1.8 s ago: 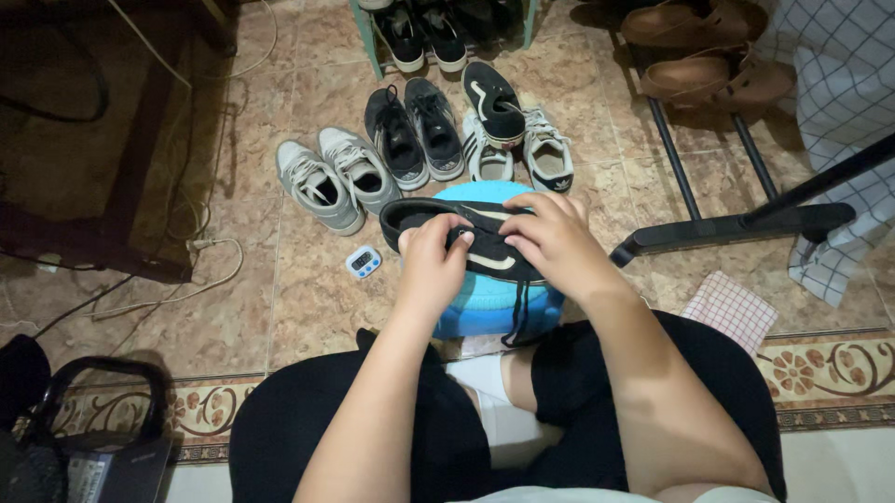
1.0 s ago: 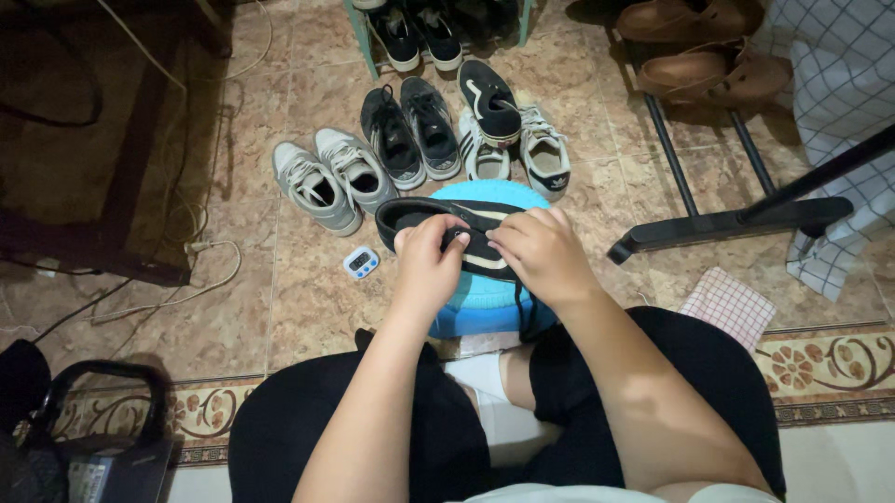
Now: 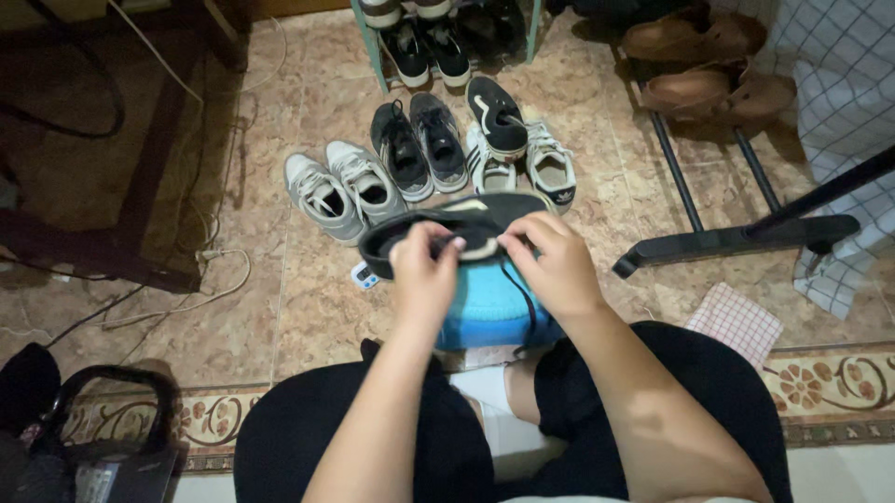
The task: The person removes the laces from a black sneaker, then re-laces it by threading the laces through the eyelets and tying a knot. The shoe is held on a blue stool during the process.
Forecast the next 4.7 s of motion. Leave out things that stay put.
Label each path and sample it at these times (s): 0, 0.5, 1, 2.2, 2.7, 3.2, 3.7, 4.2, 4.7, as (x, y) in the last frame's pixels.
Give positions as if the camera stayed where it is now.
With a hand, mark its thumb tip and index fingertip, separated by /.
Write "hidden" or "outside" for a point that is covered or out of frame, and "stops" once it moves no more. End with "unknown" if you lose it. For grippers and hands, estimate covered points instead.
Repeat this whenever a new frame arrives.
black sneaker with white stripe: (466, 229) (481, 236) (481, 239) (476, 238) (481, 240) (478, 238) (478, 240) (480, 238) (488, 248)
black shoelace: (520, 286) (531, 305) (533, 314) (519, 281) (518, 297) (566, 264) (515, 274) (519, 307) (516, 283)
left hand: (458, 243)/(444, 238) (484, 253)/(471, 248) (481, 251)/(470, 248) (470, 245)/(457, 238) (479, 249)/(468, 244) (470, 244)/(457, 240) (477, 251)/(466, 246) (478, 251)/(468, 247) (486, 269)/(477, 261)
right hand: (503, 244)/(507, 235) (506, 251)/(504, 240) (495, 268)/(511, 255) (554, 251)/(540, 254) (501, 254)/(502, 241) (682, 298)/(690, 310) (537, 252)/(548, 246) (498, 264)/(504, 258) (522, 257)/(525, 249)

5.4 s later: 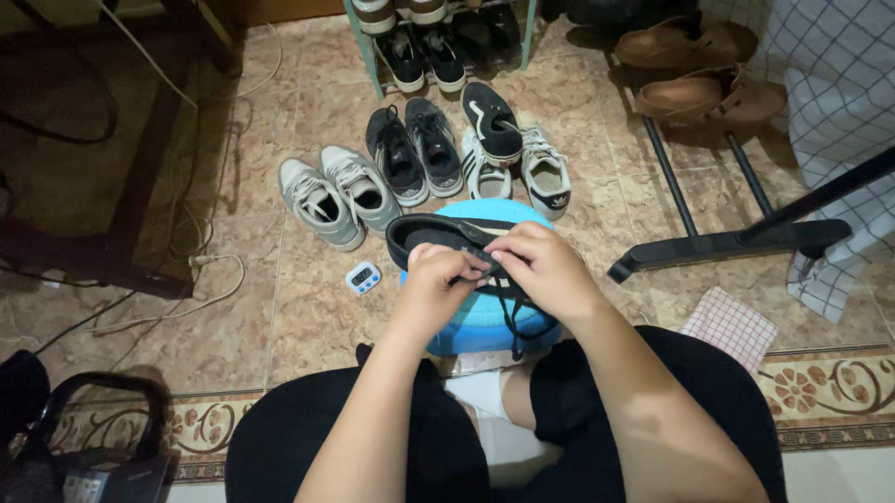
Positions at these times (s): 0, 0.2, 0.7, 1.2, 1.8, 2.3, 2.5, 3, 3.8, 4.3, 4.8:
black sneaker with white stripe: (482, 257) (483, 257) (489, 268) (488, 275) (491, 277) (497, 289) (496, 290) (504, 295) (491, 259) stops
black shoelace: (506, 296) (505, 296) (505, 301) (501, 299) (505, 303) (520, 313) (516, 315) (496, 309) (480, 276) stops
left hand: (481, 282)/(472, 279) (479, 279)/(473, 274) (486, 273)/(479, 264) (489, 282)/(482, 276) (482, 294)/(474, 269) (488, 281)/(485, 254) (487, 285)/(484, 259) (474, 265)/(462, 238) (468, 267)/(469, 250) (469, 264)/(469, 261) (467, 266)/(465, 265)
right hand: (499, 256)/(496, 249) (496, 256)/(494, 251) (509, 264)/(503, 263) (503, 274)/(500, 278) (501, 278)/(496, 275) (511, 278)/(499, 274) (507, 279)/(495, 278) (505, 274)/(500, 269) (489, 262)/(489, 249) stops

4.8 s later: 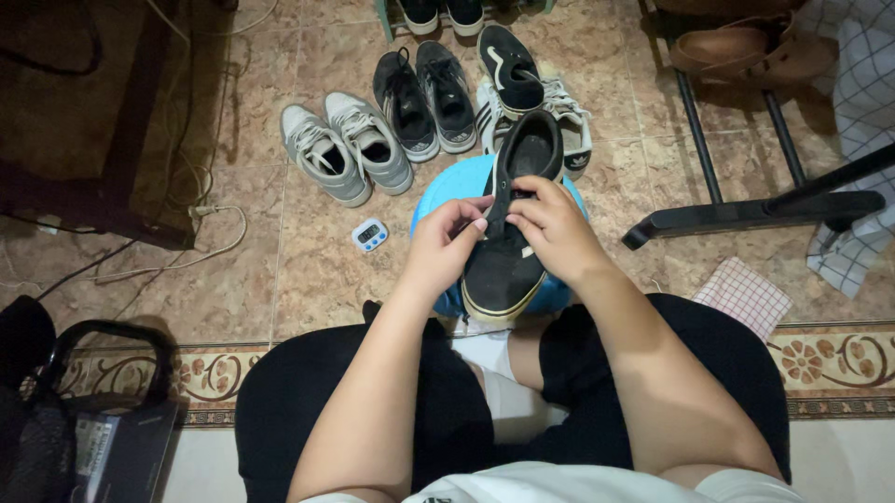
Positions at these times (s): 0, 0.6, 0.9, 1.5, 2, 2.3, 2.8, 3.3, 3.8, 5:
black sneaker with white stripe: (509, 221) (511, 219) (512, 217) (516, 208) (516, 206) (519, 213) (514, 210) (495, 206) stops
black shoelace: (496, 235) (451, 257) (493, 248) (513, 236) (536, 234) (547, 230) (506, 238) (513, 230) (515, 218) (513, 207)
left hand: (483, 224)/(481, 222) (370, 227)/(365, 222) (471, 262)/(466, 239) (541, 323)/(524, 315) (524, 275)/(527, 266) (489, 237)/(488, 224) (491, 212)/(505, 171) (468, 205)/(464, 200) stops
right hand: (512, 221)/(513, 209) (529, 228)/(520, 214) (522, 244)/(521, 228) (545, 215)/(547, 208) (554, 201)/(554, 184) (591, 204)/(587, 169) (524, 244)/(516, 221) (535, 213)/(531, 188) (541, 239)/(541, 230) (521, 223)/(522, 211)

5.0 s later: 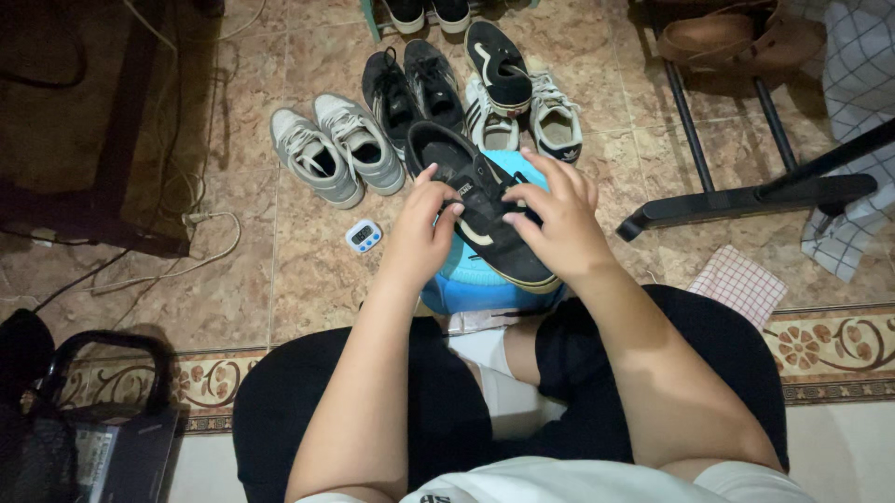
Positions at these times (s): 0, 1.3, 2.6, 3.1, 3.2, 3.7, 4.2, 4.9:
black shoelace: (501, 204) (505, 207) (519, 190) (460, 263) (460, 264) (483, 278) (478, 287) (477, 288)
left hand: (456, 206)/(452, 200) (455, 216)/(452, 211) (471, 207)/(457, 208) (472, 213)/(460, 213) (473, 215)/(461, 214) (461, 210)/(449, 170) (444, 226)/(449, 229) (461, 212)/(458, 199)
right hand: (509, 219)/(510, 208) (519, 202)/(520, 195) (542, 375)/(493, 327) (518, 211)/(521, 202) (519, 208)/(526, 200) (505, 388)/(467, 364) (513, 215)/(519, 211) (502, 220)/(507, 216)

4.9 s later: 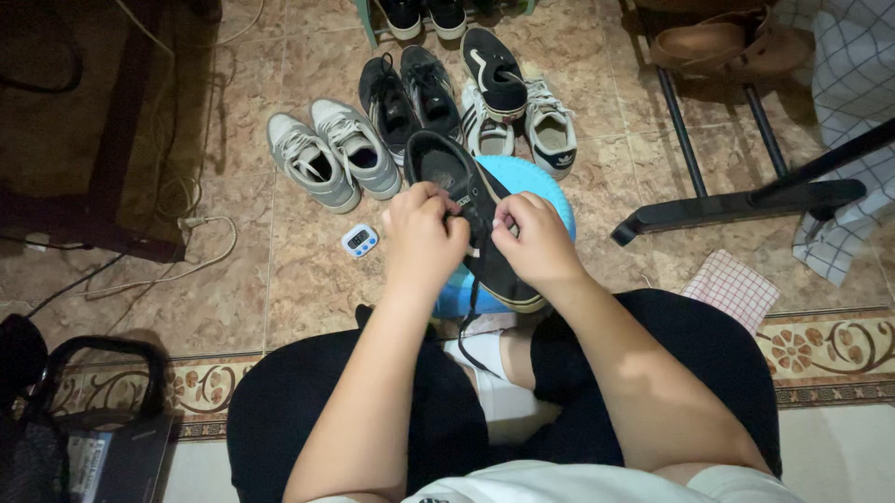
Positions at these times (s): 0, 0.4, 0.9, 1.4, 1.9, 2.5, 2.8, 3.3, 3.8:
black shoelace: (473, 293) (474, 296) (471, 298) (472, 297) (473, 299) (487, 296) (489, 286) (497, 272) (493, 278)
left hand: (457, 218)/(454, 205) (477, 207)/(464, 207) (473, 209)/(462, 213) (475, 208)/(465, 211) (478, 209)/(470, 212) (480, 205)/(461, 219) stops
right hand: (497, 225)/(503, 222) (495, 222)/(500, 216) (496, 223)/(500, 213) (496, 221)/(505, 214) (496, 223)/(499, 216) (501, 213)/(505, 206) (499, 224)/(500, 214) (513, 216)/(506, 197) (527, 196)/(525, 178)

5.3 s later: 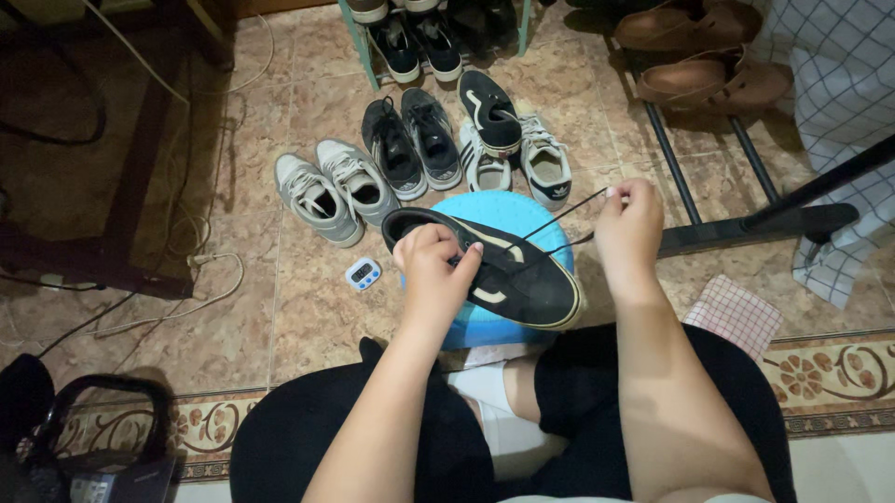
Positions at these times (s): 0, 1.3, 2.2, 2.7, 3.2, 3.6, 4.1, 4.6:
black shoelace: (552, 238) (505, 263) (506, 265) (506, 265) (505, 263) (504, 261) (500, 267) (503, 270)
left hand: (481, 248)/(461, 264) (484, 267)/(487, 261) (487, 261)/(486, 259) (489, 261)/(489, 257) (487, 257)/(484, 254) (492, 266)/(487, 252) (488, 262)/(486, 256) (498, 259)/(477, 259)
right hand: (614, 189)/(620, 190) (512, 242)/(513, 239) (509, 254)/(507, 248) (508, 258)/(502, 250) (508, 253)/(503, 247) (509, 245)/(508, 245) (508, 258)/(501, 250) (506, 250)/(508, 246)

